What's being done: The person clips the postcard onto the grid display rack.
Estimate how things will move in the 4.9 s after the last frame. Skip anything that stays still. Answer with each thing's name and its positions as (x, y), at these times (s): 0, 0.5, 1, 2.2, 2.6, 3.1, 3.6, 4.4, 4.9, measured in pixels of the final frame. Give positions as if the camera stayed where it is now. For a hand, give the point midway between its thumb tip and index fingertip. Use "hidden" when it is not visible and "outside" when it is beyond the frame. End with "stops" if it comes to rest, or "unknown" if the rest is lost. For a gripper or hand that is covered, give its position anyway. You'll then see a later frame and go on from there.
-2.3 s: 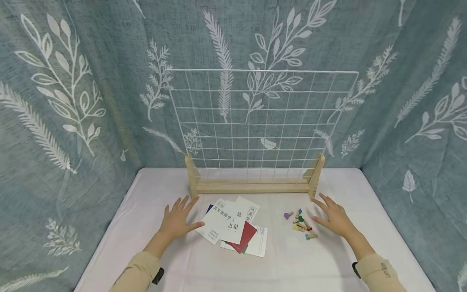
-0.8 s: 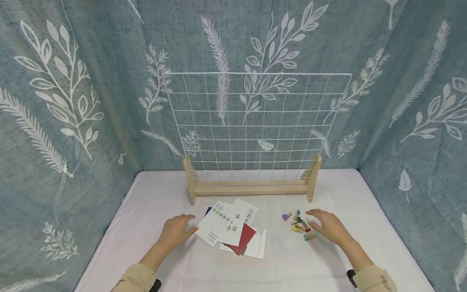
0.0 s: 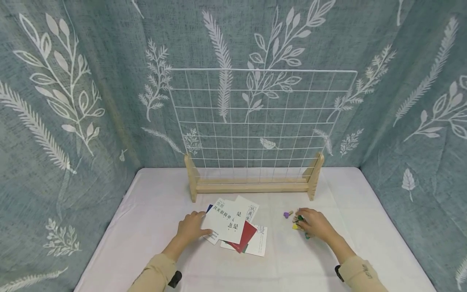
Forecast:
white postcard reading 生活其实很简单: (217, 221) (217, 220) (217, 221) (220, 218) (224, 221) (225, 222) (225, 214) (227, 202) (227, 198)
left hand: (200, 219) (201, 221) (198, 225) (199, 225) (201, 223) (202, 222) (203, 216) (206, 209) (207, 205)
right hand: (286, 216) (283, 214) (280, 212) (278, 210) (277, 210) (276, 212) (276, 212) (276, 214) (275, 217)

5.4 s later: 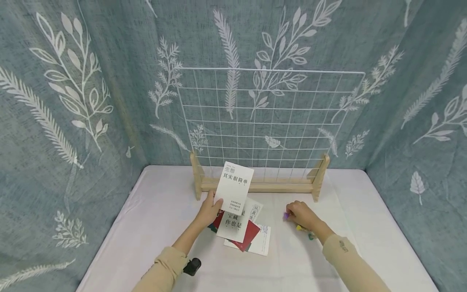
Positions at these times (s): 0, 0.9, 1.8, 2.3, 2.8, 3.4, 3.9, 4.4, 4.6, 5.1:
white postcard reading 生活其实很简单: (234, 187) (232, 181) (227, 179) (226, 173) (223, 167) (219, 160) (215, 148) (207, 138) (205, 134) (200, 124)
wooden clip with purple heart: (286, 215) (283, 213) (275, 205) (271, 204) (267, 199) (266, 188) (265, 173) (258, 153) (257, 150) (252, 135)
left hand: (213, 196) (212, 188) (209, 183) (208, 178) (205, 173) (200, 166) (196, 154) (190, 147) (188, 144) (185, 134)
right hand: (277, 214) (270, 213) (262, 205) (259, 203) (258, 199) (256, 188) (255, 171) (249, 154) (247, 150) (241, 137)

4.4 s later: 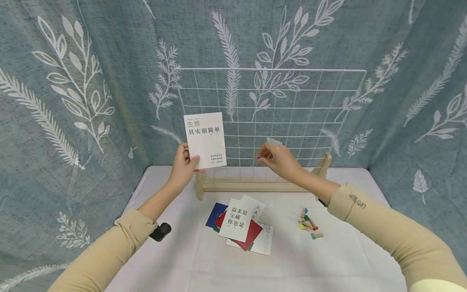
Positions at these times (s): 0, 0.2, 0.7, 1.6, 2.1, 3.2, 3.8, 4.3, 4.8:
white postcard reading 生活其实很简单: (206, 141) (204, 137) (199, 127) (193, 112) (195, 106) (198, 102) (200, 99) stops
wooden clip with purple heart: (258, 157) (256, 153) (251, 139) (233, 111) (224, 87) (224, 76) stops
left hand: (189, 150) (187, 147) (184, 138) (178, 124) (180, 118) (183, 114) (185, 111) stops
right hand: (249, 158) (246, 153) (240, 141) (227, 112) (219, 90) (219, 80) stops

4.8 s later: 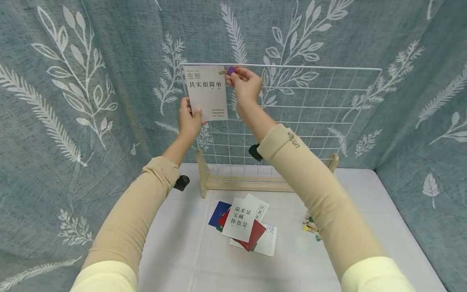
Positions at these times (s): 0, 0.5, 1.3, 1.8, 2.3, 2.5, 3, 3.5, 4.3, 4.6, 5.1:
left hand: (191, 105) (190, 105) (188, 112) (184, 114) (181, 121) (182, 122) (188, 129) (195, 137) (202, 162) (203, 168) (208, 175)
right hand: (223, 73) (223, 74) (227, 80) (232, 86) (238, 93) (240, 94) (249, 103) (256, 115) (267, 136) (274, 141) (286, 152)

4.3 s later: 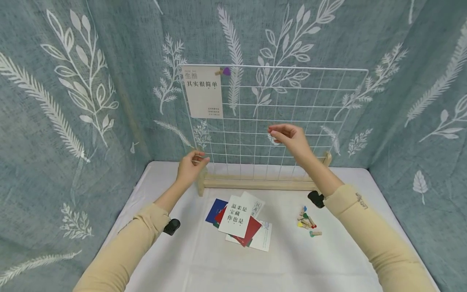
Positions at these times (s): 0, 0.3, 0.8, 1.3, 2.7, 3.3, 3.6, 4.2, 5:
left hand: (199, 157) (200, 162) (205, 169) (207, 176) (220, 203) (221, 209) (222, 212) (219, 216) (218, 217)
right hand: (260, 131) (267, 137) (278, 147) (284, 157) (296, 190) (300, 199) (302, 201) (301, 205) (298, 208)

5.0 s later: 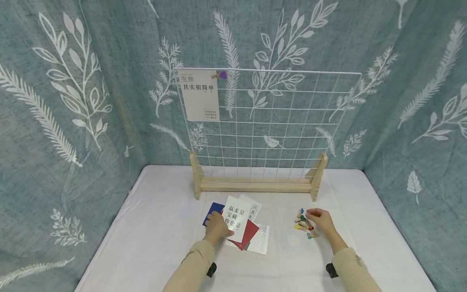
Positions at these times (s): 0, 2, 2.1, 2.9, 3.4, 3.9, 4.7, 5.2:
white postcard reading 温柔是宝藏你也是: (235, 219) (240, 211) (241, 209) (236, 196) (237, 188) (237, 185) (238, 181) (238, 179)
wooden clip with dark green heart: (303, 218) hidden (304, 218) (308, 213) (311, 202) (308, 191) (297, 186) (294, 181)
left hand: (215, 221) (224, 213) (224, 212) (220, 200) (217, 189) (217, 185) (217, 183) (219, 182)

